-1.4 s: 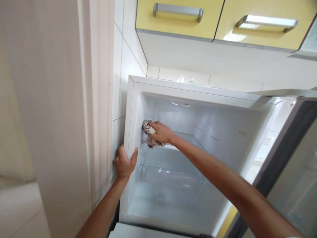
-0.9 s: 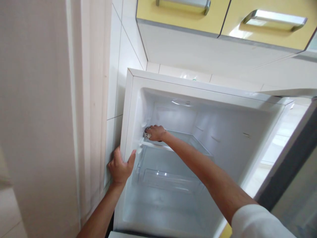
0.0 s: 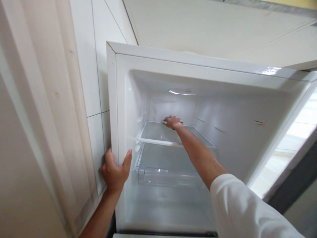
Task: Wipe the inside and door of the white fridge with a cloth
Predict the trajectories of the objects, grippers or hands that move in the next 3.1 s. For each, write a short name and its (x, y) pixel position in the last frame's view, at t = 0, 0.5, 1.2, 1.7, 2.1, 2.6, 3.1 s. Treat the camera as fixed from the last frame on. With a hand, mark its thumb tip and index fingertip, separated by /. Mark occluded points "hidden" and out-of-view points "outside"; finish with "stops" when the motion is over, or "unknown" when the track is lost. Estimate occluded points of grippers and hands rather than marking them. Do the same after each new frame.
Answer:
patterned beige and brown cloth: (168, 121) (186, 126) (176, 138) (148, 139) (181, 124) (212, 124) (205, 119)
right hand: (165, 122)/(165, 121) (181, 126)/(183, 124) (174, 137)/(173, 135) (153, 141)/(146, 133) (182, 125)/(179, 115) (196, 119)/(194, 118) (190, 119)/(190, 119)

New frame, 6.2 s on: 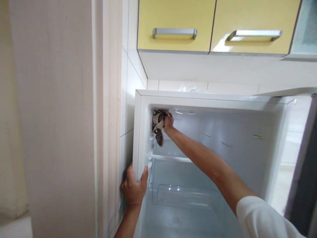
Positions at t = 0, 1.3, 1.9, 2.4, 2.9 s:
left hand: (144, 166)/(133, 165) (144, 166)/(133, 165) (146, 166)/(133, 166) (148, 195)/(140, 181) outside

